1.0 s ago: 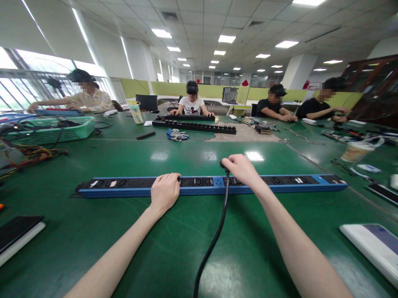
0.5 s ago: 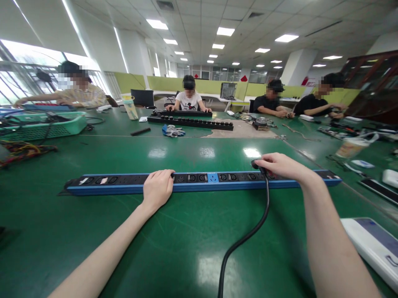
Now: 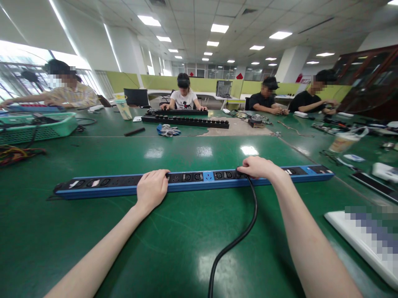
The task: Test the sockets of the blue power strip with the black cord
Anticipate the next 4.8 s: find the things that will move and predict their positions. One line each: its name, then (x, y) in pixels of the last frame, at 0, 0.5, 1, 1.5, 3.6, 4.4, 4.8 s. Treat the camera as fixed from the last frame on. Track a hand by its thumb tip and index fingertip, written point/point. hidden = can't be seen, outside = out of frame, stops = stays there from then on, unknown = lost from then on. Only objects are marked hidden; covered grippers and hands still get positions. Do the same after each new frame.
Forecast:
black power cord with plug: (248, 229) (250, 231) (242, 230) (242, 231) hidden (256, 222) (250, 226)
left hand: (166, 177)/(171, 173) (166, 177)/(171, 173) (166, 177)/(171, 173) (166, 177)/(171, 173) (238, 184)/(231, 169) stops

